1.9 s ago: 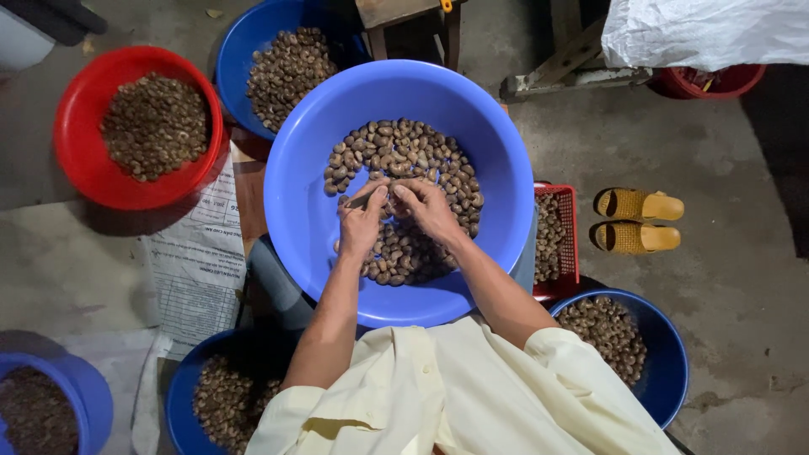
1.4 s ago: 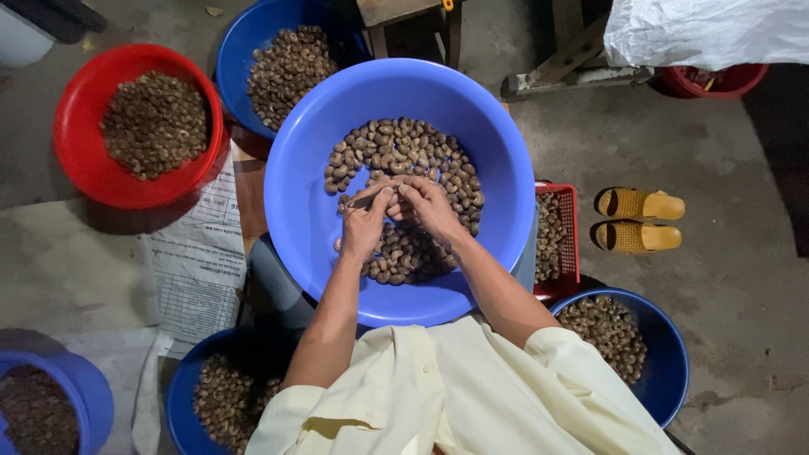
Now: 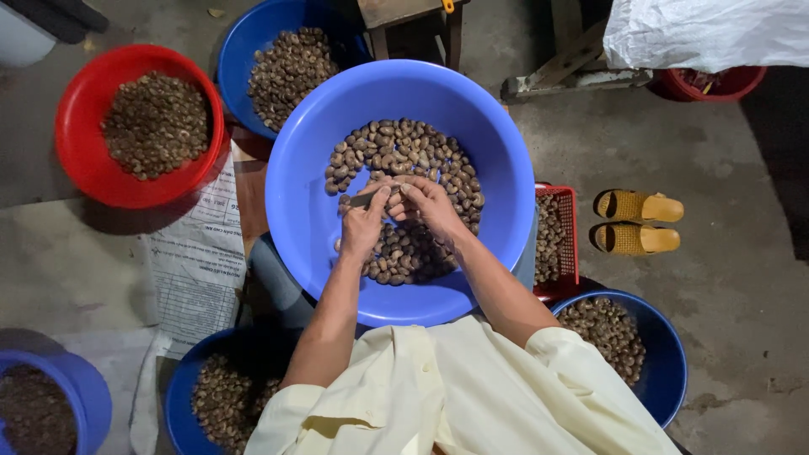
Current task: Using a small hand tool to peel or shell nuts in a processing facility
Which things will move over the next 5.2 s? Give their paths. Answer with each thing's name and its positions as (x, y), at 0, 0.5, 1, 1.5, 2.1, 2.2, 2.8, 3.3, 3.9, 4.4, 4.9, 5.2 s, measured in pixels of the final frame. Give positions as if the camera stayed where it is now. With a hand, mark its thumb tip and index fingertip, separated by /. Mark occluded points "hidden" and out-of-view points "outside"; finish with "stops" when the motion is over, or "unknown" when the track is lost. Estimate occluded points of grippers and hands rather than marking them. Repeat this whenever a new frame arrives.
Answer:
brown cashew nut: (396, 186) (395, 186) (395, 186) (421, 185) hidden hidden hidden hidden hidden hidden hidden hidden
right hand: (401, 185)/(391, 181) (400, 185)/(394, 179) (401, 185)/(394, 179) (422, 187)/(421, 180) (583, 290)/(588, 295) (583, 321)/(597, 326) (443, 198)/(437, 189) (387, 225)/(395, 212) (390, 195)/(389, 182) (397, 192)/(394, 175) (396, 187)/(395, 176) (392, 194)/(394, 182)

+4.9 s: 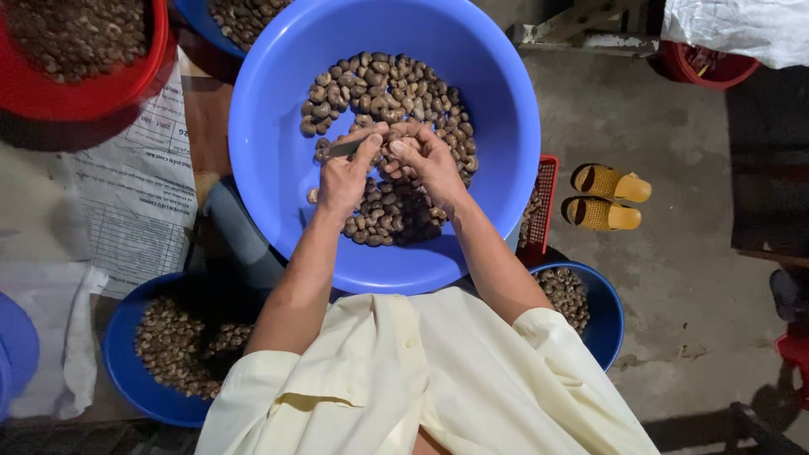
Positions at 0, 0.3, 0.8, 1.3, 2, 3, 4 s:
left hand: (374, 132)/(384, 122) (376, 135)/(385, 125) (388, 145)/(394, 137) (383, 138)/(392, 126) (392, 142)/(398, 134) (381, 139)/(391, 128) (381, 137)/(393, 128)

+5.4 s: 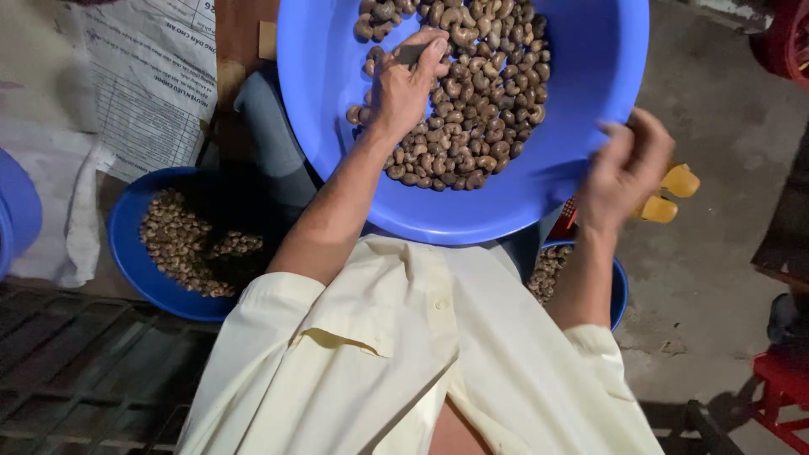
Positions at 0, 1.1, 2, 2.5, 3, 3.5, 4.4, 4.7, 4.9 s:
left hand: (437, 50)/(445, 34) (459, 45)/(468, 40) (459, 49)/(464, 44) (459, 44)/(463, 39) (465, 45)/(473, 41) (452, 46)/(463, 38) (460, 50)/(468, 43) stops
right hand: (624, 128)/(631, 114) (460, 65)/(468, 38) (456, 67)/(472, 55) (460, 66)/(470, 55) (463, 66)/(472, 55) (463, 66)/(473, 56) (459, 67)/(477, 42) (458, 71)/(471, 46) (455, 72)/(468, 51)

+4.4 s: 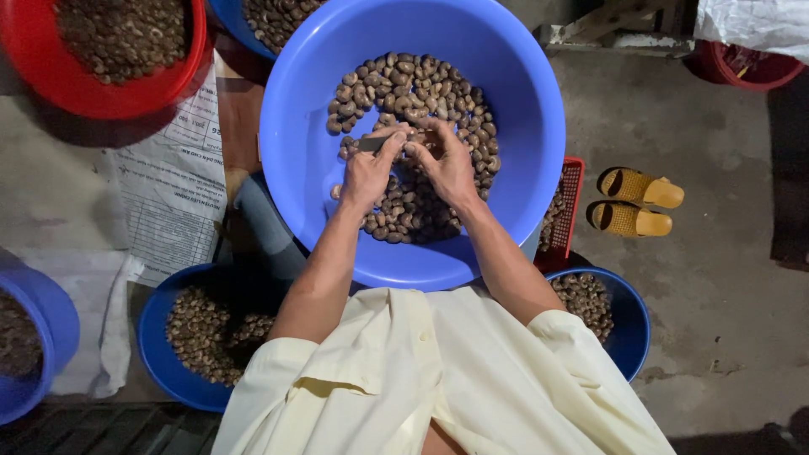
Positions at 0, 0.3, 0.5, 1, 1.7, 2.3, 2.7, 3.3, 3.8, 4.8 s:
small flat peeling knife: (373, 144) (376, 146) (375, 144) (364, 141) (374, 145) (360, 143) (365, 142) (357, 140) (355, 136) (361, 134)
brown cashew nut: (411, 139) (412, 142) (409, 144) (409, 137) (416, 137) (447, 143) hidden hidden hidden hidden
left hand: (404, 133)/(410, 126) (406, 132)/(414, 126) (402, 130)/(411, 124) (395, 125)/(408, 119) (409, 129)/(419, 119) (392, 128)/(399, 120) (390, 130)/(397, 126) (375, 128)/(381, 115) (368, 122)/(377, 108) (385, 119)/(391, 117)
right hand: (408, 144)/(419, 123) (408, 147)/(415, 127) (406, 149)/(414, 131) (416, 139)/(415, 131) (419, 137)/(414, 125) (448, 150)/(450, 135) (606, 233)/(615, 236) (606, 228)/(629, 219) (389, 177)/(382, 162) (406, 123)/(405, 115)

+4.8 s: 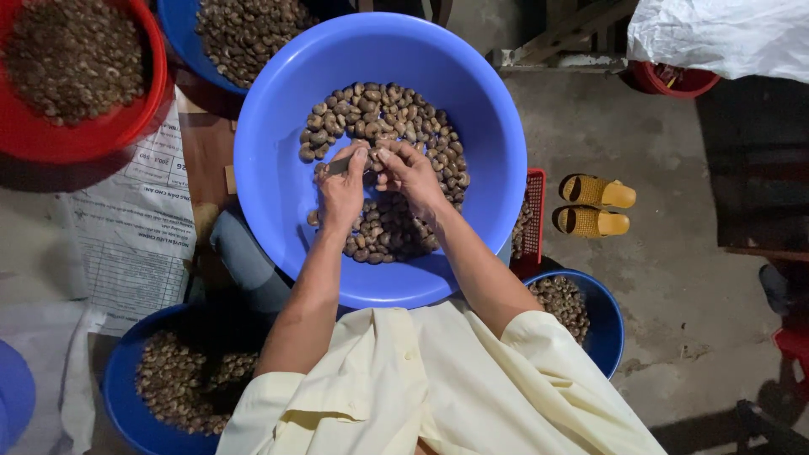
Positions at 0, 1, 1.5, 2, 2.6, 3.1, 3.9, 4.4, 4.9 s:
right hand: (381, 151)/(379, 144) (378, 157)/(375, 151) (381, 156)/(373, 147) (380, 158)/(375, 142) (376, 164)/(378, 138) (376, 163)/(381, 135) (372, 174)/(374, 144) (379, 159)/(368, 155) (384, 158)/(370, 148)

